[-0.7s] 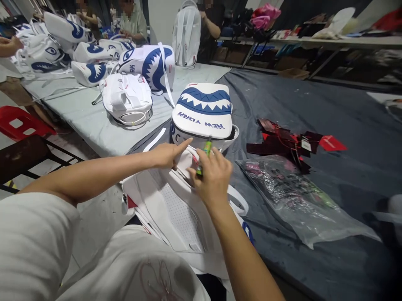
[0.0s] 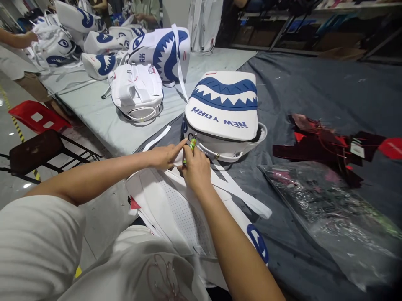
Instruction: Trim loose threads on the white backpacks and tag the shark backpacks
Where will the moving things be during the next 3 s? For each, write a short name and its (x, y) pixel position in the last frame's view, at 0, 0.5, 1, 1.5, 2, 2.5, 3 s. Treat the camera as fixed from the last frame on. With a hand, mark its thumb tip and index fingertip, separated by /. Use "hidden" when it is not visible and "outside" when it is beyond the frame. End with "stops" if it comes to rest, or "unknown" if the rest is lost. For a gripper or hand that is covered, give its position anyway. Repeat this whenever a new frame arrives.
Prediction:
green utility lighter: (190, 150) (191, 148) (193, 147) (184, 143) (185, 139) (185, 136) (184, 134)
white shark backpack with mesh back panel: (187, 211) (187, 205) (189, 207) (188, 204) (190, 200) (195, 199) (197, 200)
left hand: (173, 165)/(186, 140) (172, 161)/(185, 141) (168, 174)/(170, 170) (169, 167)/(170, 164) (169, 160)/(171, 162) (167, 159)/(173, 155) (169, 168)/(174, 160)
right hand: (184, 164)/(184, 148) (184, 163)/(185, 146) (184, 164)/(186, 147) (175, 159)/(177, 145) (178, 157)/(178, 146) (180, 152)/(179, 142) (178, 152)/(178, 140)

